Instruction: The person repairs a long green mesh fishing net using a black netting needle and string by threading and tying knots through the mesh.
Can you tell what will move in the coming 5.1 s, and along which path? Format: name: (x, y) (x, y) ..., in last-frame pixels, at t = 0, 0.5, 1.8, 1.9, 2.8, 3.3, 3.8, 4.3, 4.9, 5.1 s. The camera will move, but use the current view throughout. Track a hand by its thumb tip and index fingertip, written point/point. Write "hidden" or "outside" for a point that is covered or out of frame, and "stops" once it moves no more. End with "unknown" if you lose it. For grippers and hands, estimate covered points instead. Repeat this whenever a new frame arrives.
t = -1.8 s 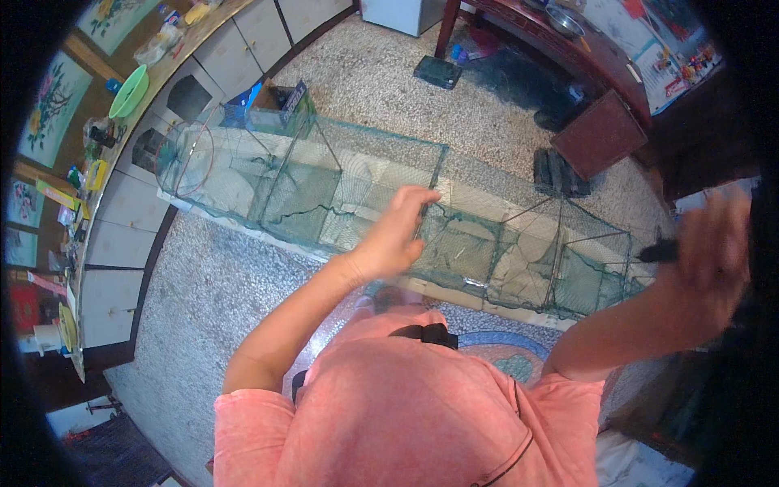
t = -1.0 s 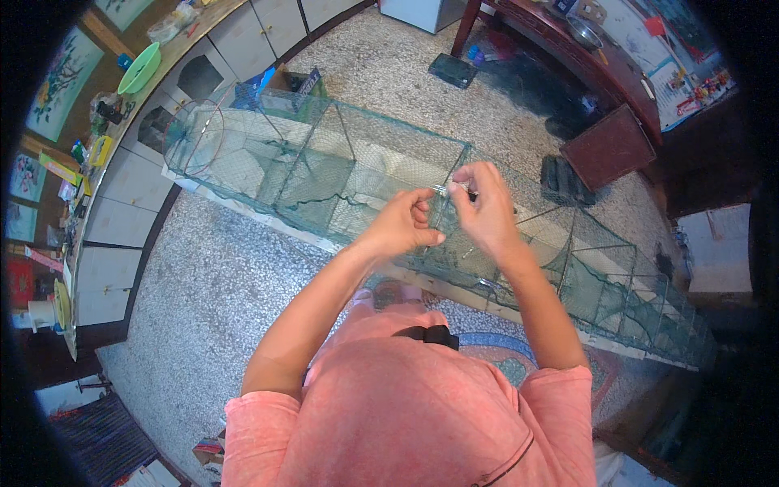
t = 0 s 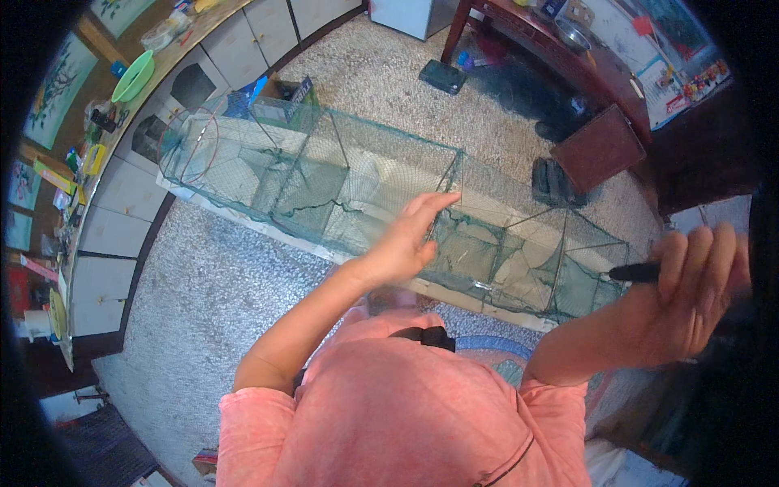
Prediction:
black netting needle: (663, 270) (480, 215) (650, 219) (645, 243) (436, 206) (444, 129) (526, 183) (459, 229) (382, 185) (468, 191)
left hand: (434, 243)/(454, 197) (430, 243)/(424, 215) (436, 246)/(447, 200) (437, 247)/(453, 209) (428, 245)/(414, 215) (428, 245)/(411, 212) (429, 246)/(425, 226) (430, 245)/(418, 222) (425, 242)/(419, 210) (429, 238)/(426, 200)
right hand: (730, 266)/(737, 252) (478, 212)/(478, 208) (719, 209)/(698, 187) (697, 231)/(687, 210) (432, 209)/(435, 196) (436, 116)/(435, 123) (523, 185)/(528, 180) (456, 228)/(457, 225) (379, 180)/(384, 179) (498, 132)/(487, 122)

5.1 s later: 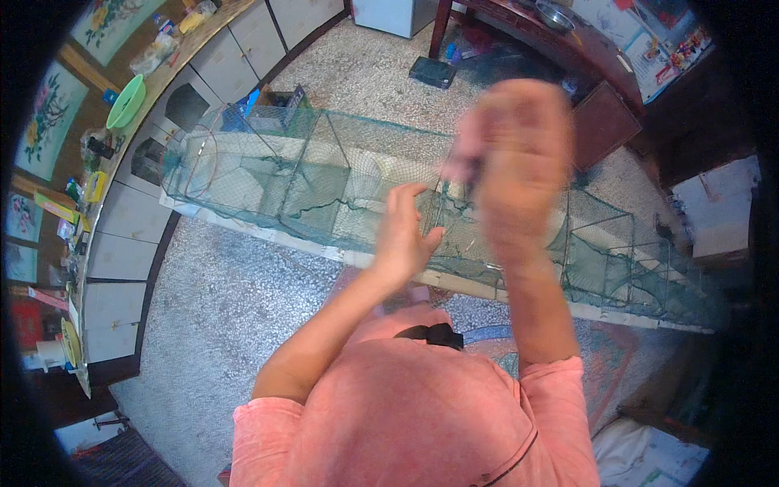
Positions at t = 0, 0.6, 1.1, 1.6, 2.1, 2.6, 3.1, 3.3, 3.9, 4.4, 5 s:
black netting needle: (475, 168) (483, 227) (458, 216) (399, 187) (514, 223) (565, 221) (472, 229) (455, 222) (391, 197) (684, 315) (468, 234)
left hand: (439, 228)/(432, 190) (436, 244)/(432, 232) (430, 233)/(413, 211) (423, 232)/(414, 212) (443, 233)/(436, 202) (418, 271)/(427, 270) (421, 252)/(421, 253) (423, 245)/(424, 246) (411, 250)/(414, 231) (442, 245)/(451, 240) (416, 258)/(423, 259)
right hand: (497, 108)/(485, 101) (488, 226)/(487, 222) (448, 214)/(450, 206) (395, 190)/(399, 183) (519, 209)/(522, 205) (545, 224)/(542, 222) (468, 229)/(467, 225) (445, 220)/(448, 214) (373, 193)/(378, 191) (727, 316)/(726, 295) (466, 232)/(467, 229)

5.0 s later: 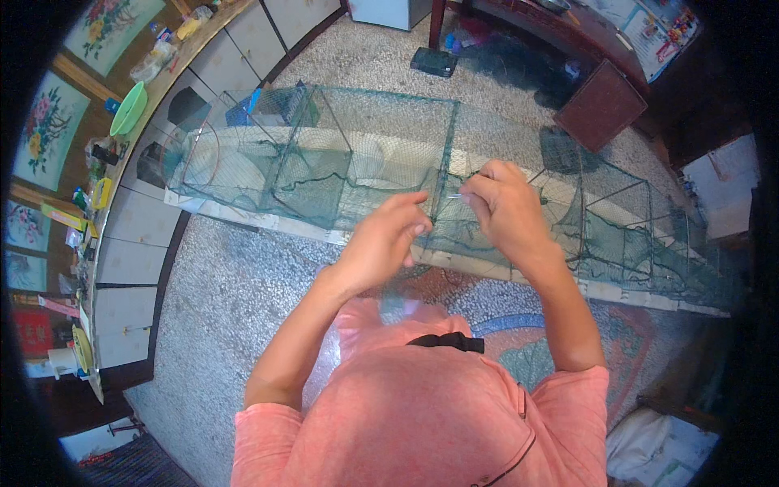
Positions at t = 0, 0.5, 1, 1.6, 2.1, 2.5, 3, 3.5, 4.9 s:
black netting needle: (475, 200) (427, 203) (481, 218) (581, 186) (475, 209) (432, 200) (386, 188) (389, 193) (700, 219)
left hand: (420, 228)/(428, 230) (423, 229)/(427, 229) (433, 214)/(427, 188) (429, 246)/(443, 242) (409, 233)/(420, 231) (418, 229)/(424, 228) (413, 232)/(424, 228) (438, 271)/(448, 265) (423, 216)/(427, 187)
right hand: (472, 197)/(472, 195) (426, 197)/(433, 193) (532, 151)/(519, 142) (585, 178)/(578, 172) (471, 210)/(472, 205) (424, 201)/(431, 198) (373, 190)/(384, 185) (380, 204)/(386, 198) unknown

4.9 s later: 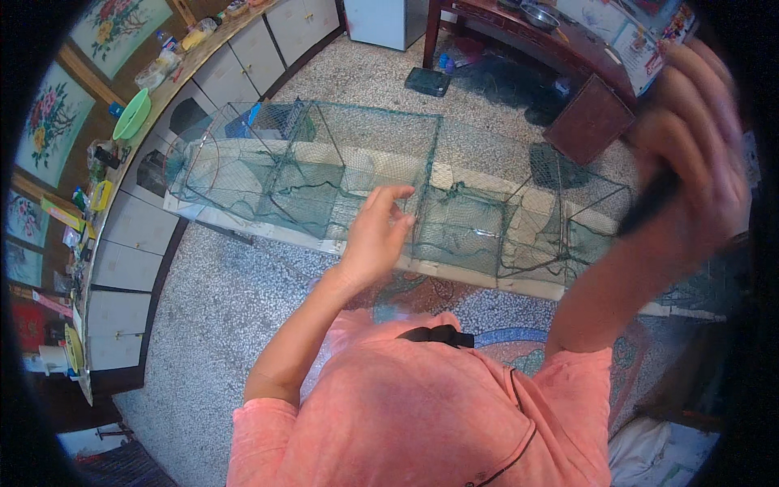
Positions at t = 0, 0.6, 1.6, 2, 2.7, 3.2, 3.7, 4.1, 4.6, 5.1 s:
black netting needle: (655, 189) (471, 228) (398, 224) (387, 119) (456, 211) (403, 236) (473, 227) (582, 214) (446, 252) (431, 234)
left hand: (407, 219)/(410, 192) (381, 266)/(402, 255) (396, 242)/(397, 237) (405, 239)/(392, 197) (401, 265)/(412, 256) (410, 258)/(413, 250) (418, 256)/(408, 228) (420, 227)/(426, 226) (408, 185)/(406, 195) (407, 198)/(405, 204)

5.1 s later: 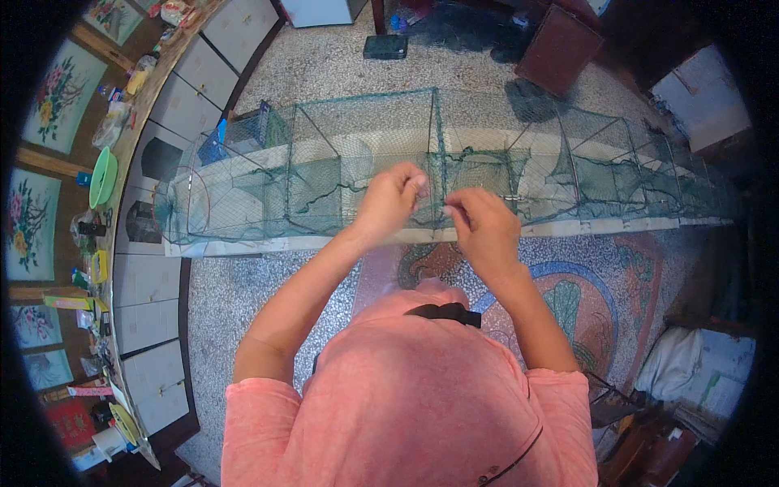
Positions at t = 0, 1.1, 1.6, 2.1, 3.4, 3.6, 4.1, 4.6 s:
black netting needle: (460, 211) (589, 157) (451, 171) (434, 177) (476, 125) (459, 116) (395, 178) (388, 188)
left hand: (423, 178)/(422, 184) (449, 191)/(452, 178) (401, 225)/(410, 231) (422, 230)/(431, 234) (420, 227)/(430, 230) (394, 238)/(412, 247) (401, 233)/(401, 227) (385, 211)/(395, 216)
right hand: (451, 206)/(454, 198) (647, 119)/(617, 118) (456, 172)/(449, 169) (439, 176)/(432, 177) (473, 118)/(466, 125) (449, 107)/(454, 111) (397, 195)/(395, 185) (389, 200)/(388, 194)

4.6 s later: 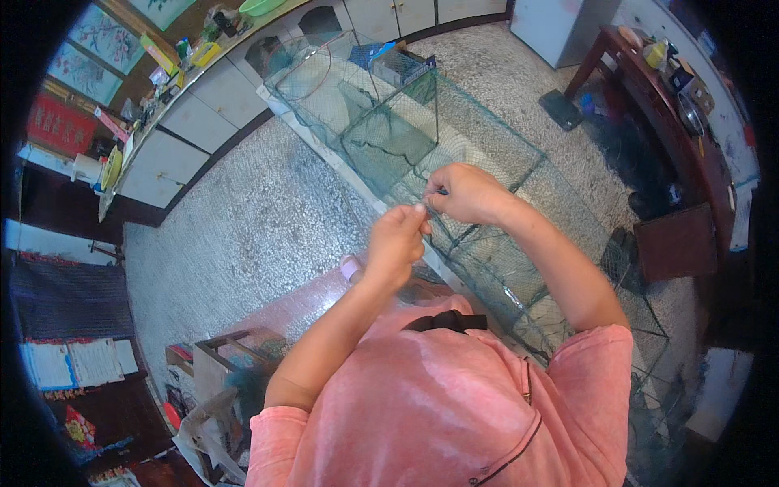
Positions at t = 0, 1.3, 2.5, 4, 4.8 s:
black netting needle: (439, 192) (431, 175) (444, 235) (449, 211) (636, 91)
left hand: (419, 206)/(423, 217) (435, 211)/(429, 214) (418, 213)/(420, 217) (390, 222)/(394, 232) (389, 205)/(397, 212)
right hand: (431, 201)/(436, 197) (432, 191)/(440, 183) (440, 246)/(433, 236) (443, 224)/(439, 217) (638, 86)/(619, 41)

